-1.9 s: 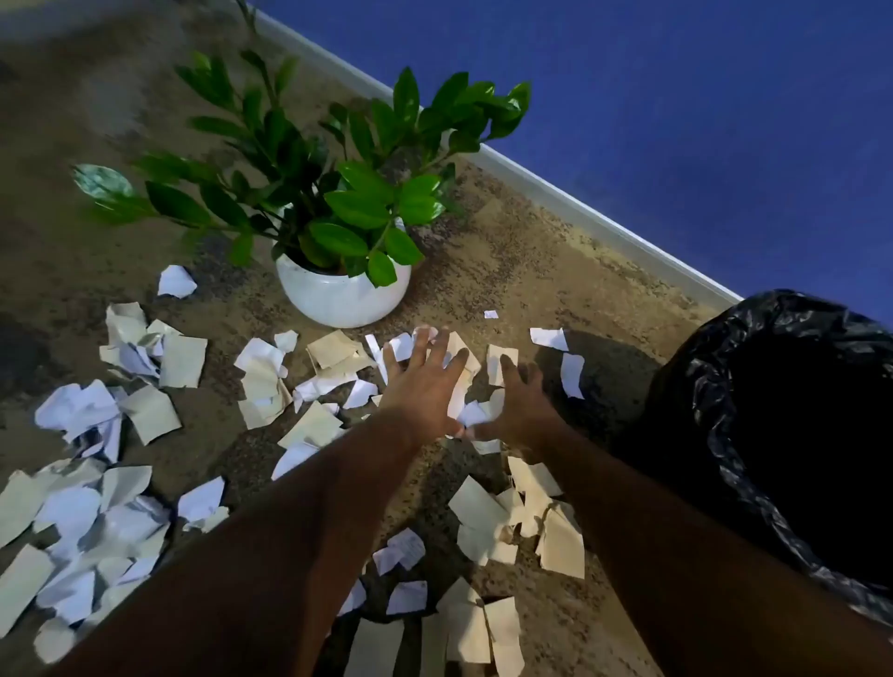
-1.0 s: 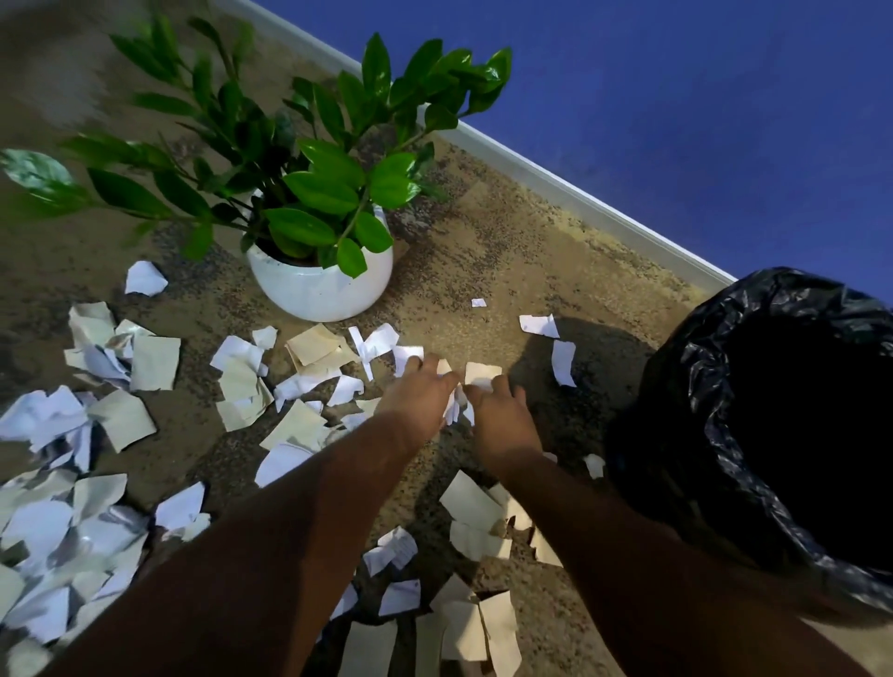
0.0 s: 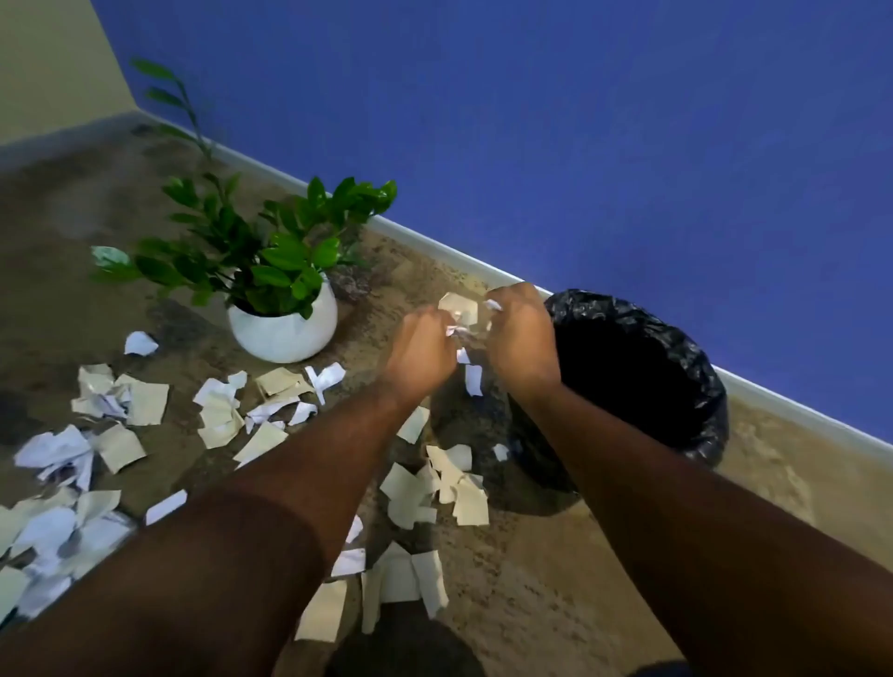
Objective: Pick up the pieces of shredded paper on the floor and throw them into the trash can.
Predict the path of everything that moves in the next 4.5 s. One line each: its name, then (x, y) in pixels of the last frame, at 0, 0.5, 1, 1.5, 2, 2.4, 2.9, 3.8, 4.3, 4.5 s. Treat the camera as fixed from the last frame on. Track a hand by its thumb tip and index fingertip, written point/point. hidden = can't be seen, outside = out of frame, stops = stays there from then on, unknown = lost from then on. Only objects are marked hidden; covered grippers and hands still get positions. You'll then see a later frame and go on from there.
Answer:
bunch of white and beige paper scraps: (465, 315) (614, 352) hidden hidden hidden hidden hidden hidden hidden hidden
bunch of beige paper scraps: (437, 489) (437, 489) (437, 489) (437, 489) (431, 487) (430, 499) (430, 482) (540, 343) (615, 336) (605, 363)
left hand: (441, 333)/(448, 332) (587, 374)/(599, 363) (574, 374)/(585, 313) (423, 418)/(436, 385) (423, 485)/(435, 404) (416, 533)/(438, 461) (417, 484)/(426, 479) (527, 351)/(552, 336) (606, 319)/(597, 296) (609, 360)/(601, 300)
right hand: (496, 320)/(483, 306) (647, 361)/(641, 350) (610, 344)/(595, 330) (443, 411)/(435, 398) (464, 527)/(437, 433) (462, 505)/(430, 463) (446, 491)/(434, 484) (565, 359)/(554, 350) (638, 353)/(640, 341) (632, 369)/(647, 346)

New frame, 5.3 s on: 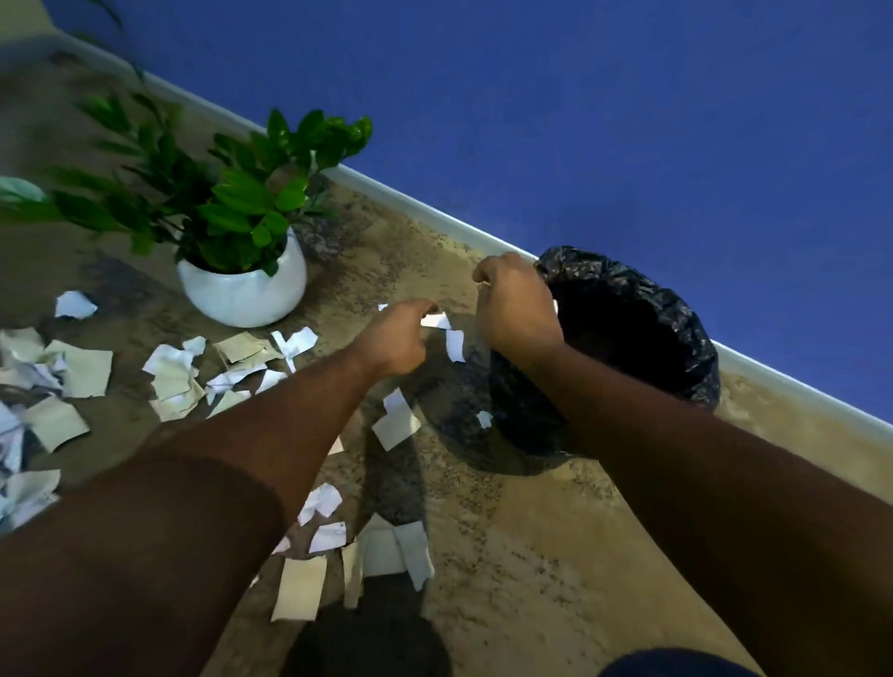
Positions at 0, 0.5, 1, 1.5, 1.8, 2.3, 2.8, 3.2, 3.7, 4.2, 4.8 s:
beige and white paper scraps: (396, 422) (402, 422) (408, 425) (416, 417) (411, 404) (451, 289) (601, 316) hidden hidden hidden hidden
small pale paper scrap: (484, 419) hidden hidden hidden hidden (477, 311) (612, 324) hidden hidden hidden hidden
pair of white paper strips: (446, 332) (446, 332) (446, 332) (446, 332) (446, 332) (446, 332) (446, 332) (446, 332) (446, 332) (436, 318) (438, 316)
left hand: (422, 342)/(434, 308) (405, 427)/(414, 394) (392, 436)/(421, 395) (398, 432)/(412, 425) (397, 410)/(411, 384) (453, 281)/(452, 281) (586, 326)/(600, 299) (550, 316)/(568, 299) (387, 341)/(385, 318) (341, 348)/(318, 322) (383, 321)/(393, 292)
right hand: (494, 295)/(483, 276) (435, 403)/(437, 396) (460, 436)/(465, 399) (460, 438)/(463, 428) (434, 436)/(433, 438) (480, 309)/(478, 312) (626, 327)/(618, 328) (608, 316)/(613, 298) (426, 353)/(431, 320) (402, 347)/(444, 311) (393, 346)/(425, 307)

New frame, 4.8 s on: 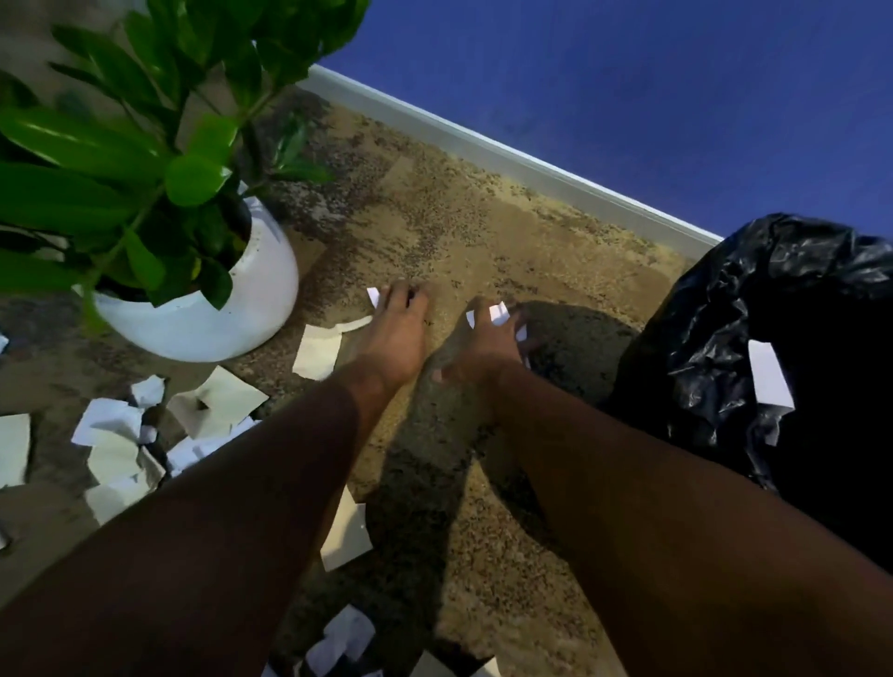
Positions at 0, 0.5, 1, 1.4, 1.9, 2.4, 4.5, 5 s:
pair of white paper strips: (498, 318) (496, 323) (488, 402) (479, 490) (887, 327) hidden hidden hidden
tiny white paper scrap: (398, 325) (381, 342) hidden hidden hidden hidden hidden hidden
torn beige paper piece: (320, 350) (320, 350) (320, 350) (320, 350) (320, 350) (320, 350) (370, 358) (392, 444)
left hand: (417, 329)/(428, 281) (404, 368)/(412, 367) (382, 448)/(391, 441) (374, 472)/(389, 469) (854, 319)/outside outside (358, 378)/(372, 352) (375, 439)/(385, 430)
right hand: (434, 373)/(478, 303) (437, 368)/(473, 308) (496, 427)/(496, 419) (482, 450)/(481, 477) outside outside (539, 486)/(543, 463) (501, 555)/(474, 517)

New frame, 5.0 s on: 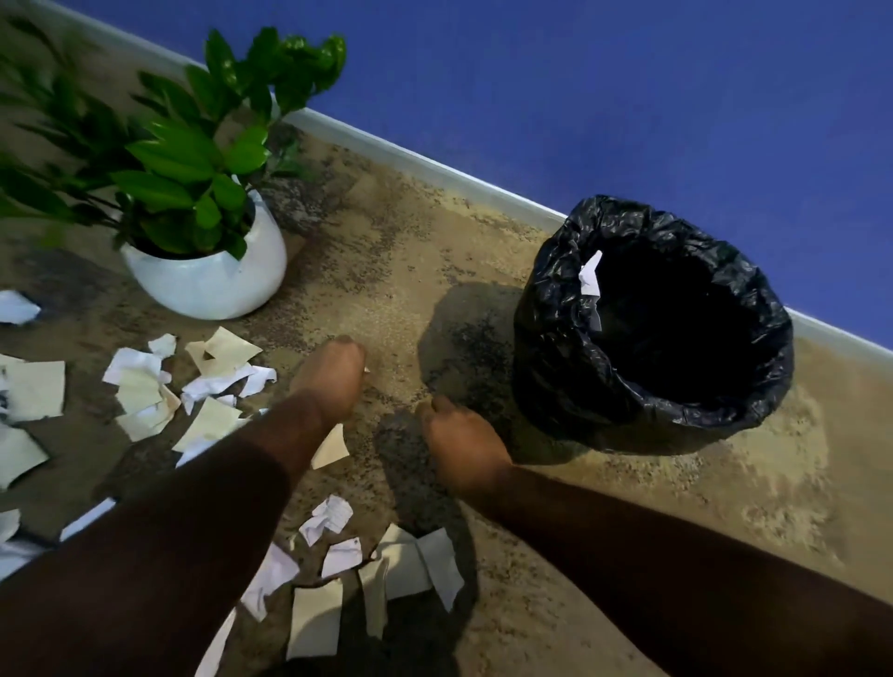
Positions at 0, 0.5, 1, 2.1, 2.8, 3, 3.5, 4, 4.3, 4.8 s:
torn beige paper piece: (363, 368) (509, 223) (660, 304) hidden hidden hidden hidden hidden hidden hidden
bunch of long beige and white paper scraps: (373, 572) (373, 572) (373, 572) (362, 575) (347, 567) (346, 554) (357, 546) (446, 343) (607, 242) (676, 310)
left hand: (350, 369)/(357, 366) (516, 221)/(528, 220) (658, 290)/(670, 241) (321, 638)/(277, 503) (335, 600)/(323, 494) (335, 559)/(338, 507) (346, 552)/(341, 562) (430, 351)/(439, 365) (589, 252)/(595, 244) (687, 299)/(672, 244)
right hand: (444, 438)/(424, 415) (552, 279)/(534, 267) (693, 303)/(677, 288) (388, 633)/(394, 502) (366, 591)/(357, 500) (345, 578)/(342, 513) (350, 564)/(352, 563) (458, 365)/(453, 347) (619, 272)/(629, 258) (683, 337)/(706, 282)

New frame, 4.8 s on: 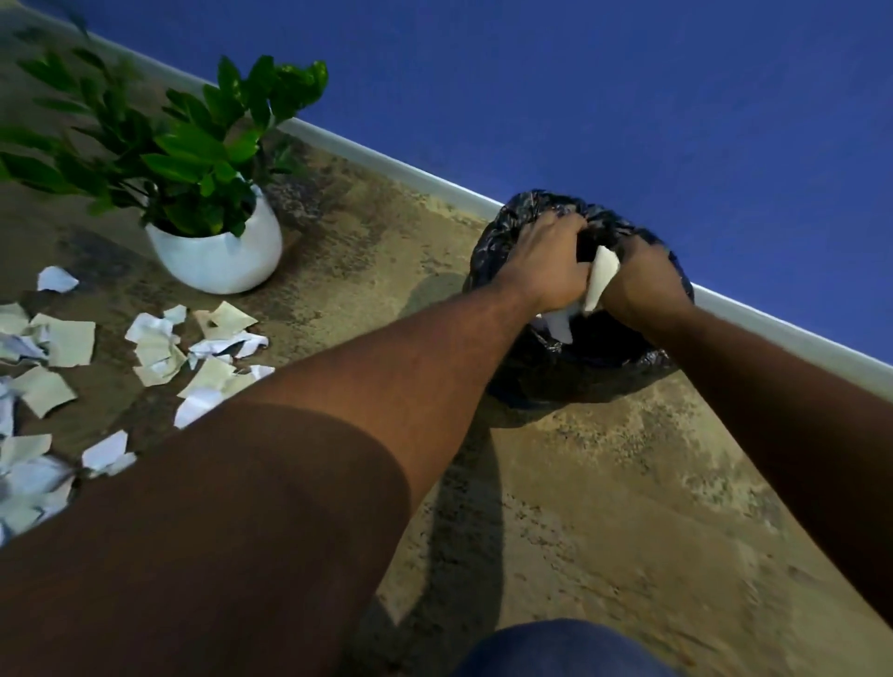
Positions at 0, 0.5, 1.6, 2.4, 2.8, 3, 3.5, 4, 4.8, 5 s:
bunch of cream and white paper scraps: (216, 388) (216, 388) (208, 388) (224, 394) (282, 313) (352, 245) (545, 208) (588, 264) hidden hidden
left hand: (586, 263)/(579, 222) (473, 253)/(484, 224) (240, 439)/(215, 349) (247, 410)/(250, 397) (314, 323)/(313, 311) (382, 260)/(381, 246) (532, 227)/(531, 209) (572, 302)/(568, 247) (328, 276)/(303, 250) (268, 327)/(234, 293)
right hand: (594, 300)/(617, 257) (558, 234)/(560, 236) (240, 434)/(265, 354) (265, 407)/(255, 411) (330, 331)/(321, 321) (394, 265)/(388, 255) (551, 237)/(554, 225) (591, 293)/(591, 270) (349, 266)/(350, 242) (289, 311)/(298, 295)

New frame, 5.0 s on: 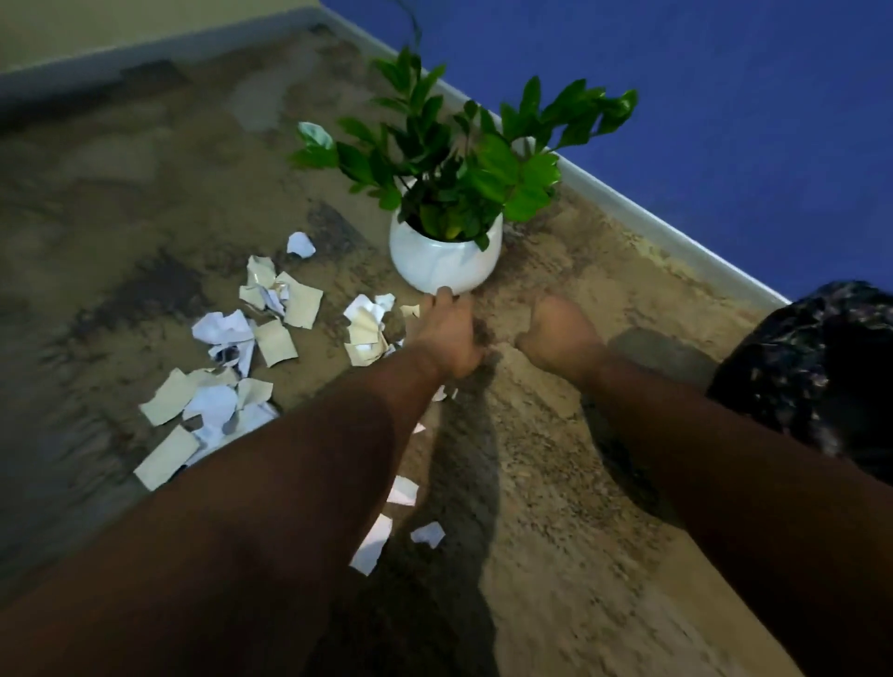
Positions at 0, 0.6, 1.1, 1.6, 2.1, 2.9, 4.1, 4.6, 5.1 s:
bunch of crumpled beige and white scraps: (380, 328) (405, 323) (407, 322) (407, 348) (450, 330) (890, 312) hidden hidden hidden
left hand: (489, 350)/(463, 305) (400, 362)/(384, 291) (396, 350)/(397, 312) (391, 349)/(391, 348) (427, 336)/(432, 344) (855, 308)/(846, 332) (683, 304)/(689, 284) (403, 347)/(405, 328) (381, 366)/(400, 336)
right hand: (514, 340)/(525, 325) (398, 342)/(429, 309) (408, 342)/(411, 315) (413, 353)/(411, 350) (455, 339)/(453, 345) outside (757, 280)/(746, 274) (471, 350)/(470, 332) (408, 407)/(437, 381)

